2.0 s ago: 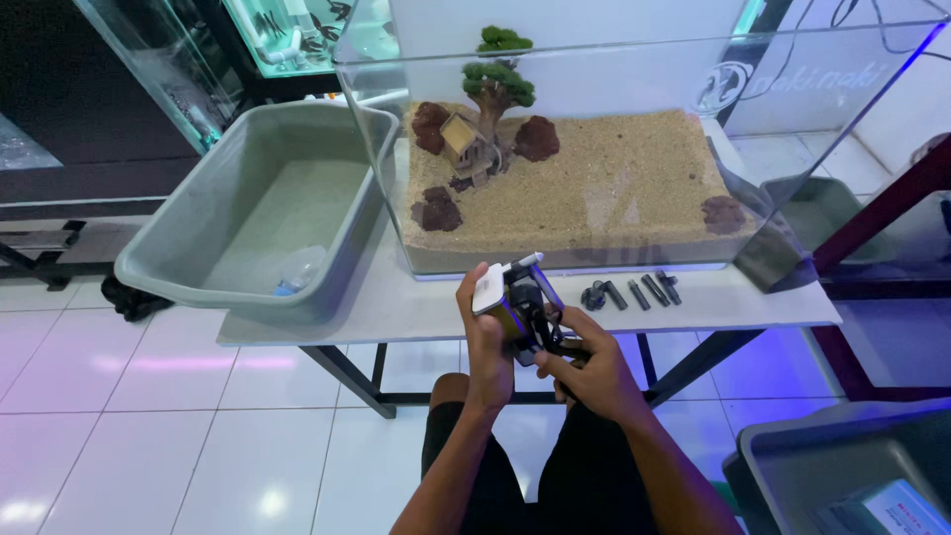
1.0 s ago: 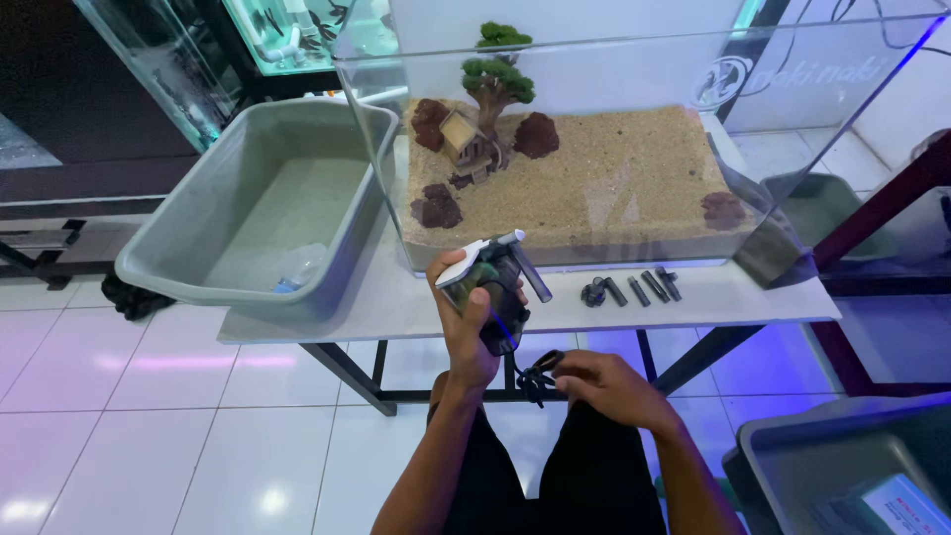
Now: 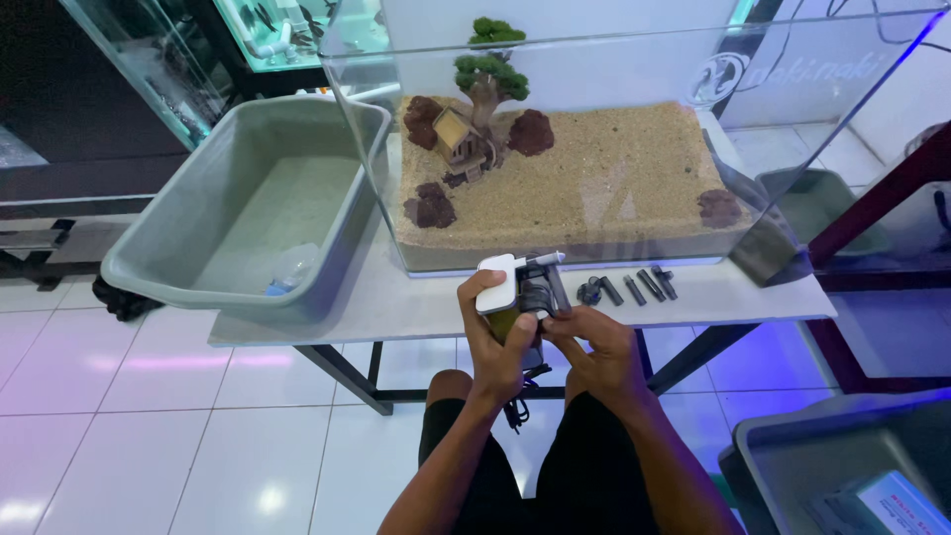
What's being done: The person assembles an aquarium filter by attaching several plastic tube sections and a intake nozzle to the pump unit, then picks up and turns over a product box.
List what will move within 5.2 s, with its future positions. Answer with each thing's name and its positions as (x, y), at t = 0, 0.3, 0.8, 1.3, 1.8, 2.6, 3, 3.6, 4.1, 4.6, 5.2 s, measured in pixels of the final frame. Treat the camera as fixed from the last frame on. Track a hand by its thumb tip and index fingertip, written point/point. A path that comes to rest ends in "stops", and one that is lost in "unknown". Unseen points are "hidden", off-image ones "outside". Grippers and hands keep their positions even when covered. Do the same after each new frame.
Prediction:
aquarium filter pump with white lid and cord: (514, 300) (510, 301) (523, 316) (529, 319) (530, 321) (563, 324) (565, 331) (543, 314) (541, 313) (540, 313) (552, 317)
dark elbow tube: (611, 290) (611, 290) (611, 290) (611, 290) (611, 290) (611, 290) (611, 290) (611, 290) (620, 278) (622, 287) (647, 304)
left hand: (529, 315)/(496, 275) (520, 314)/(488, 274) (534, 324)/(513, 288) (542, 322)/(523, 295) (544, 315)/(519, 289) (558, 297)/(546, 281) (561, 311)/(544, 294) (538, 290)/(518, 282) (538, 291)/(517, 283) (535, 289)/(515, 281) (551, 291)/(529, 284)
right hand: (545, 329)/(544, 326) (545, 329)/(546, 320) (555, 347)/(578, 277) (545, 338)/(545, 306) (557, 336)/(551, 307) (599, 336)/(606, 316) (608, 342)/(610, 329) (636, 298)/(644, 289) (628, 288)/(640, 288) (631, 293)/(638, 285) (660, 287)/(651, 283)

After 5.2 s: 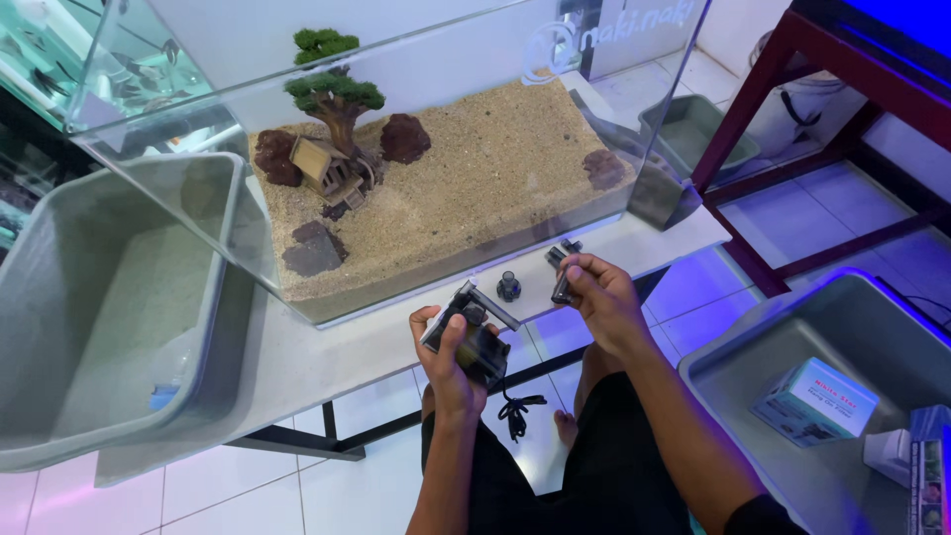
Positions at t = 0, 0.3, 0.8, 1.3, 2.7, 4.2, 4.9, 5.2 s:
aquarium filter pump with white lid and cord: (471, 339) (473, 340) (473, 341) (471, 343) (471, 342) (494, 331) stops
dark elbow tube: (565, 285) (566, 286) (540, 279) (543, 286) (539, 304) (538, 280) stops
left hand: (460, 315)/(439, 310) (463, 317)/(441, 310) (465, 318)/(440, 312) (463, 320)/(437, 313) (472, 322)/(441, 315) (502, 314)/(469, 308) stops
right hand: (570, 268)/(562, 265) (574, 266)/(564, 265) (541, 286)/(549, 275) (547, 280)/(550, 268) (529, 311)/(537, 284) (592, 263)/(593, 256) (594, 257)/(601, 255) (602, 259)/(604, 251)

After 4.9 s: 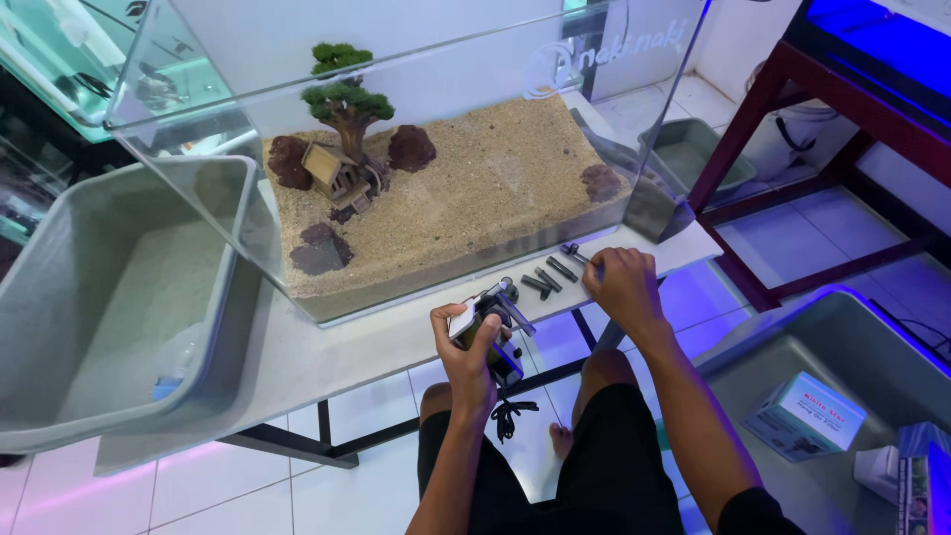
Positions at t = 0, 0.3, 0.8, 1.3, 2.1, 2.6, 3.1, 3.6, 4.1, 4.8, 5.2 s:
aquarium filter pump with white lid and cord: (489, 333) (490, 330) (453, 344) (406, 361) (379, 377) (382, 369) (368, 375) (367, 378) (367, 384) (358, 396) (349, 408)
dark T-shaped connector tube: (580, 256) (581, 255) (543, 309) (481, 328) (448, 345) (443, 347) (432, 357) (432, 364) (426, 369) (411, 380) (381, 389)
left hand: (500, 314)/(467, 308) (501, 312)/(468, 307) (443, 321)/(421, 315) (387, 345)/(370, 343) (363, 358)/(340, 359) (368, 352)/(345, 355) (358, 358)/(332, 361) (351, 360)/(326, 365) (353, 367)/(327, 369) (334, 386)/(309, 390) (329, 398)/(301, 403)
right hand: (589, 267)/(596, 265) (596, 268)/(599, 261) (567, 291)/(555, 287) (510, 320)/(498, 309) (469, 336)/(466, 322) (452, 344)/(436, 326) (435, 350)/(426, 336) (423, 353)/(426, 335) (427, 354)/(420, 340) (416, 364)/(403, 353) (395, 368)/(378, 351)

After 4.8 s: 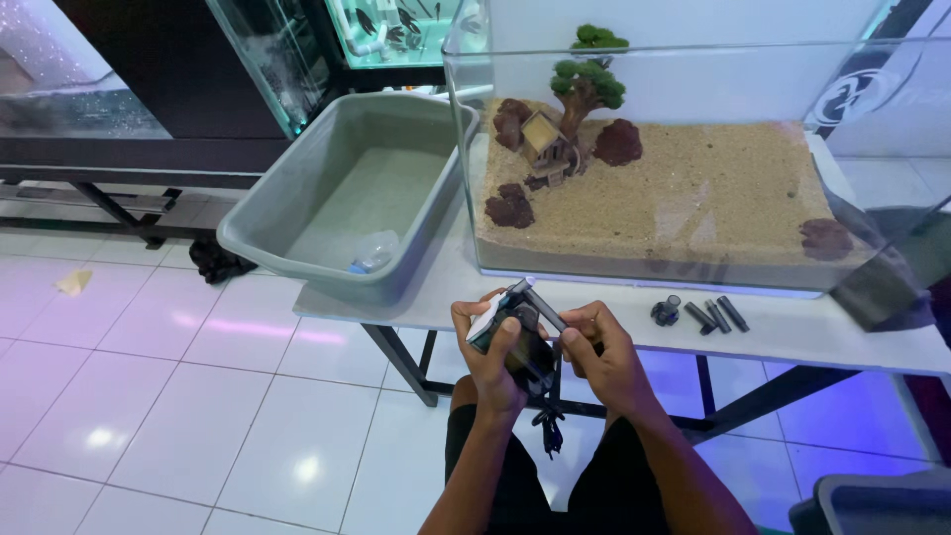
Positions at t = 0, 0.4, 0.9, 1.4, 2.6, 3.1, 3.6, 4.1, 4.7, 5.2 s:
aquarium filter pump with white lid and cord: (516, 336) (506, 342) (506, 337) (541, 323) (597, 334) (586, 336) (565, 322) (565, 332) (565, 336) (580, 344)
dark T-shaped connector tube: (580, 340) (556, 334) (560, 332) (610, 347) (651, 341) (644, 344) (638, 353) (638, 375) (632, 381) (655, 374)
left hand: (512, 316)/(485, 311) (504, 324)/(474, 320) (500, 322)/(470, 316) (543, 303)/(512, 298) (598, 324)/(566, 307) (590, 336)/(559, 315) (541, 313)/(531, 291) (530, 318)/(537, 294) (530, 319)/(542, 297) (562, 350)/(549, 311)
right hand: (568, 333)/(559, 319) (550, 328)/(541, 308) (549, 326)/(537, 305) (658, 313)/(578, 295) (636, 336)/(634, 309) (628, 336)/(628, 316) (619, 357)/(629, 322) (611, 355)/(615, 332) (606, 360)/(611, 337) (621, 351)/(643, 325)

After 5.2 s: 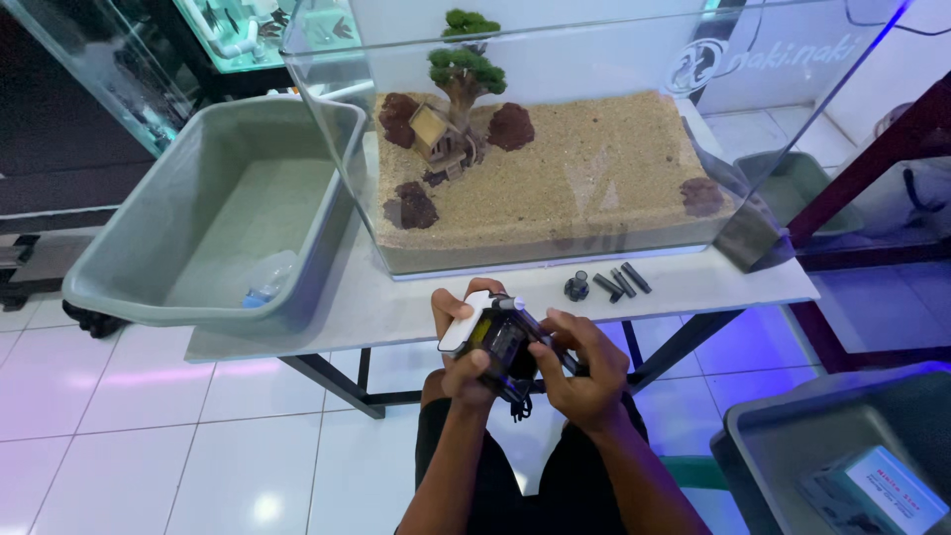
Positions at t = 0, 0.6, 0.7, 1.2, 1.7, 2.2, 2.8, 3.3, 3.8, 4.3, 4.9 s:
aquarium filter pump with white lid and cord: (492, 342) (494, 344) (496, 342) (517, 331) (524, 330) (531, 331) (520, 325) (514, 327) (522, 334) (523, 333) (511, 312)
dark T-shaped connector tube: (566, 358) (568, 356) (571, 352) (561, 333) (580, 352) (575, 334) (580, 352) (564, 344) (559, 334) (562, 330) (567, 326)
left hand: (474, 352)/(458, 313) (480, 352)/(456, 320) (487, 346)/(460, 319) (534, 313)/(496, 306) (544, 305)/(509, 301) (555, 310)/(518, 300) (539, 306)/(504, 299) (540, 314)/(497, 304) (549, 322)/(508, 311) (550, 324)/(508, 314) (531, 310)/(494, 296)
right hand: (532, 341)/(548, 312) (537, 337)/(543, 329) (541, 335)/(543, 322) (570, 318)/(553, 299) (623, 303)/(558, 259) (605, 299)/(559, 276) (650, 306)/(565, 275) (572, 333)/(548, 313) (570, 314)/(537, 307) (566, 310)/(541, 331) (578, 333)/(574, 312)

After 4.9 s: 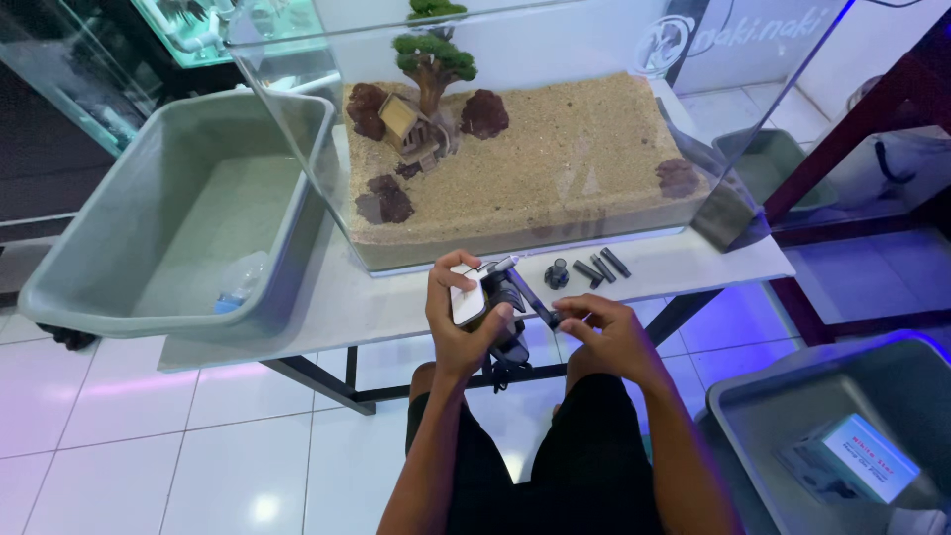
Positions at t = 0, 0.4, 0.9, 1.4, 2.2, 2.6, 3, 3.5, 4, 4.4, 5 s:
aquarium filter pump with white lid and cord: (489, 308) (485, 298) (472, 305) (476, 308) (479, 322) (480, 327) (496, 326) (499, 320) (499, 318) (494, 314) (481, 298)
dark elbow tube: (588, 273) (587, 267) (584, 268) (576, 315) (551, 337) (553, 349) (566, 339) (574, 334) (570, 329) (566, 329) (558, 337)
dark T-shaped connector tube: (548, 317) (546, 313) (540, 324) (543, 333) (529, 345) (538, 352) (548, 345) (553, 335) (552, 327) (549, 336) (544, 334)
left hand: (509, 304)/(471, 292) (502, 291)/(467, 278) (483, 299)/(451, 283) (491, 292)/(459, 280) (507, 330)/(469, 302) (508, 338)/(474, 308) (523, 336)/(485, 308) (529, 328)/(488, 302) (529, 328)/(490, 300) (523, 317)/(483, 298) (460, 292)/(470, 275)
right hand: (560, 323)/(556, 303) (584, 282)/(588, 260) (590, 278)/(592, 263) (580, 322)/(581, 300) (551, 354)/(553, 323) (539, 378)/(530, 319) (545, 315)/(513, 340) (631, 293)/(534, 348) (613, 285)/(543, 346) (623, 278)/(530, 309) (526, 350)/(531, 332)

